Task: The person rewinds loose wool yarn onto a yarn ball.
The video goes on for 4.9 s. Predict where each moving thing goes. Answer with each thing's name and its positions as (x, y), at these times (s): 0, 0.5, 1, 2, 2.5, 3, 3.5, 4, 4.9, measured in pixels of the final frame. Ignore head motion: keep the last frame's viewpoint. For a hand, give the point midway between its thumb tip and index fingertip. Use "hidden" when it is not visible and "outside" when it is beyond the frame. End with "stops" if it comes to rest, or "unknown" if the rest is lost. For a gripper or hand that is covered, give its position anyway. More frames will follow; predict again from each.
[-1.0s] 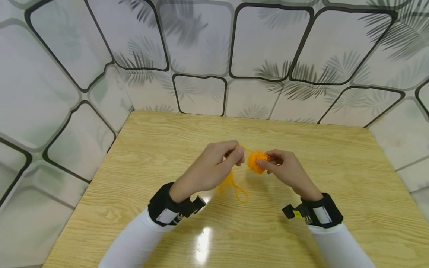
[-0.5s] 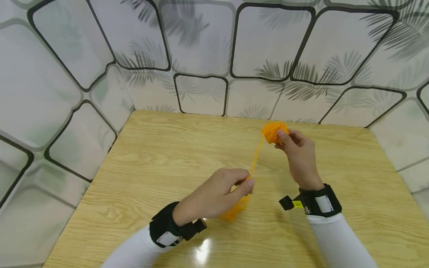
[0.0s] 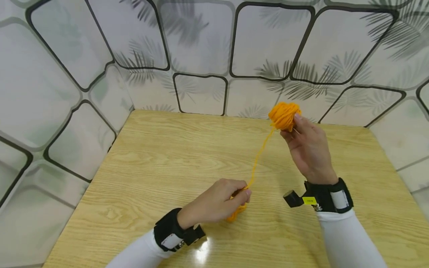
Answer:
orange yarn ball: (285, 117) (263, 164) (250, 189) (259, 171) (283, 136) (283, 140) (255, 194) (254, 203) (263, 152)
left hand: (249, 197) (242, 164) (241, 147) (238, 152) (238, 190) (233, 180) (230, 157) (229, 144) (242, 185)
right hand: (291, 116) (267, 156) (253, 183) (259, 166) (287, 135) (288, 137) (259, 186) (253, 197) (266, 148)

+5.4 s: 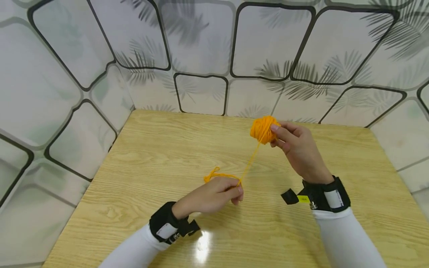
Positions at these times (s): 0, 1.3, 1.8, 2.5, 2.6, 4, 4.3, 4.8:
orange yarn ball: (265, 130) (236, 186) (236, 187) (250, 146) (250, 144) (240, 184) (238, 184) (250, 164)
left hand: (241, 194) (236, 138) (240, 136) (246, 196) (246, 200) (231, 137) (237, 137) (252, 162)
right hand: (271, 128) (242, 180) (239, 181) (254, 143) (255, 141) (245, 177) (241, 178) (250, 159)

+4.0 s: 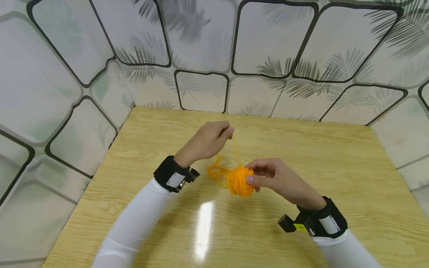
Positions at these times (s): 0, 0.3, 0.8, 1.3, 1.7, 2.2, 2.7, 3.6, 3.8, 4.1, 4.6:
orange yarn ball: (241, 182) (239, 182) (250, 162) (255, 142) (261, 135) (257, 150) (248, 171) (250, 159) (252, 150) (258, 137) (264, 134)
left hand: (232, 135) (238, 135) (254, 160) (252, 200) (244, 192) (239, 169) (240, 146) (251, 168) (251, 183) (248, 198) (242, 189)
right hand: (246, 175) (242, 176) (251, 157) (260, 140) (268, 134) (264, 146) (254, 164) (253, 154) (256, 146) (263, 134) (268, 130)

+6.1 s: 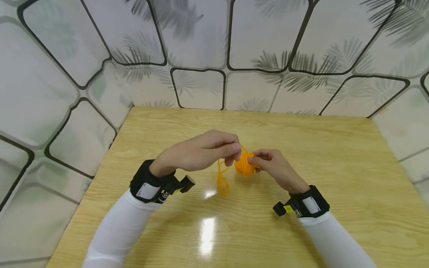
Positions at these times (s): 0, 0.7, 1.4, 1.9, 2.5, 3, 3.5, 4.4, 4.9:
orange yarn ball: (245, 163) (255, 136) (257, 152) (246, 189) (245, 173) (250, 145) (249, 160) (245, 189) (250, 166)
left hand: (237, 154) (243, 198) (235, 171) (230, 149) (230, 161) (242, 197) (239, 192) (230, 152) (238, 174)
right hand: (249, 158) (261, 133) (262, 147) (249, 180) (249, 166) (256, 142) unknown

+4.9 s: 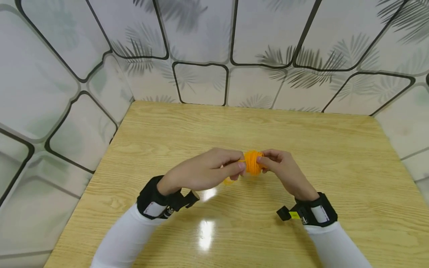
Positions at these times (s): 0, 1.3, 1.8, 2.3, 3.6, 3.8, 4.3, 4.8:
orange yarn ball: (253, 163) (264, 158) (247, 196) (247, 180) (250, 166) (244, 179) (242, 190) (252, 168)
left hand: (243, 170) (234, 170) (230, 147) (239, 157) (240, 171) (236, 161) (232, 149) (238, 173)
right hand: (257, 157) (271, 152) (252, 186) (250, 173) (257, 159) (251, 170) (246, 181) (255, 163)

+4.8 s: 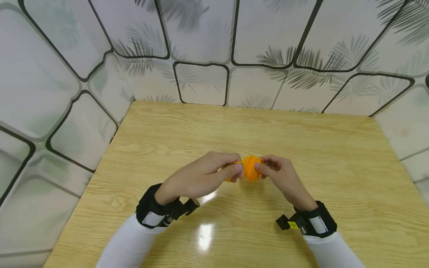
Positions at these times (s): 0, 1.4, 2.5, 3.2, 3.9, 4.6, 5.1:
orange yarn ball: (252, 168) (244, 186) (250, 164) (258, 153) (260, 153) (264, 149) (260, 153)
left hand: (239, 173) (237, 151) (243, 171) (256, 189) (257, 190) (258, 197) (260, 187)
right hand: (255, 163) (251, 177) (254, 158) (264, 146) (268, 142) (271, 141) (266, 143)

